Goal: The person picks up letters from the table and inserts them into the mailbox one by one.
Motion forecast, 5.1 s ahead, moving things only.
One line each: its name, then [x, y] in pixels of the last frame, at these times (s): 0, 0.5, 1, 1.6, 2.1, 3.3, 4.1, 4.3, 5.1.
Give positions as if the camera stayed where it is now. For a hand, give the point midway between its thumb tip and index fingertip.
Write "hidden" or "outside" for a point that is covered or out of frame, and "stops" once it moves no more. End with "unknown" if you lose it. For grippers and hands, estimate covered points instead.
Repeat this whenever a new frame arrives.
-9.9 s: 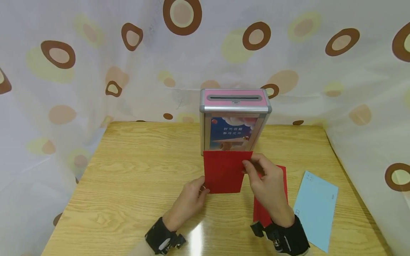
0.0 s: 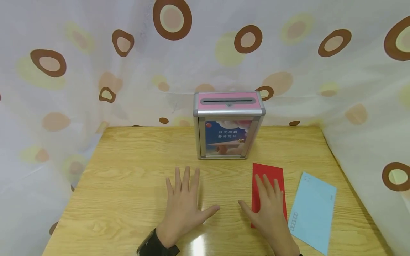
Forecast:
red envelope: [268, 196] [268, 196] [269, 198] [260, 204] [249, 212] [229, 200] [230, 199] [228, 196] [223, 180]
left hand: [213, 185] [214, 195] [216, 199] [217, 202] unknown
right hand: [251, 186] [258, 184] [269, 171] [268, 175] [262, 185] [253, 173] [256, 175] [253, 173] [239, 169]

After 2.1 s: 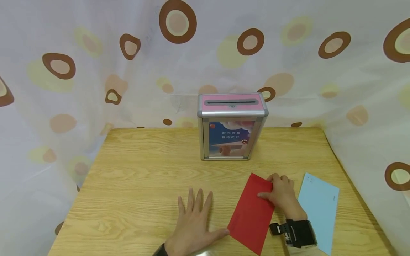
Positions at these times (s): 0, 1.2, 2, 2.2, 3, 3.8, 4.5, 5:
red envelope: [252, 212] [234, 199] [234, 198] [232, 195] [228, 179] [234, 140] [251, 94] [245, 94]
right hand: [265, 186] [257, 172] [260, 175] [257, 173] [243, 169] [244, 142] [258, 92] [253, 95]

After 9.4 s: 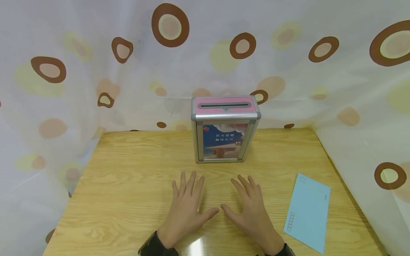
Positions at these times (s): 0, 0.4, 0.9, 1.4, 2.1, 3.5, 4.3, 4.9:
light blue envelope: [308, 211] [308, 211] [309, 213] [297, 206] [251, 201] [224, 204] stops
left hand: [215, 190] [207, 203] [207, 204] [208, 204] [210, 213] [214, 227] [213, 227] [209, 215]
right hand: [231, 190] [239, 205] [283, 207] [287, 210] [244, 208] [234, 180] [238, 173] [241, 173]

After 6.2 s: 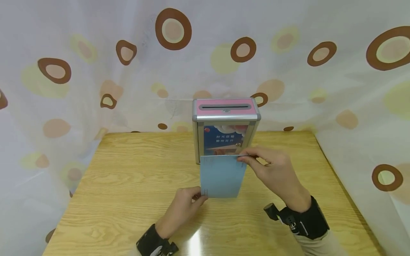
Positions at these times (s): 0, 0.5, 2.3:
light blue envelope: [222, 177] [227, 146] [233, 97]
left hand: [214, 193] [216, 156] [221, 98]
right hand: [244, 158] [257, 133] unknown

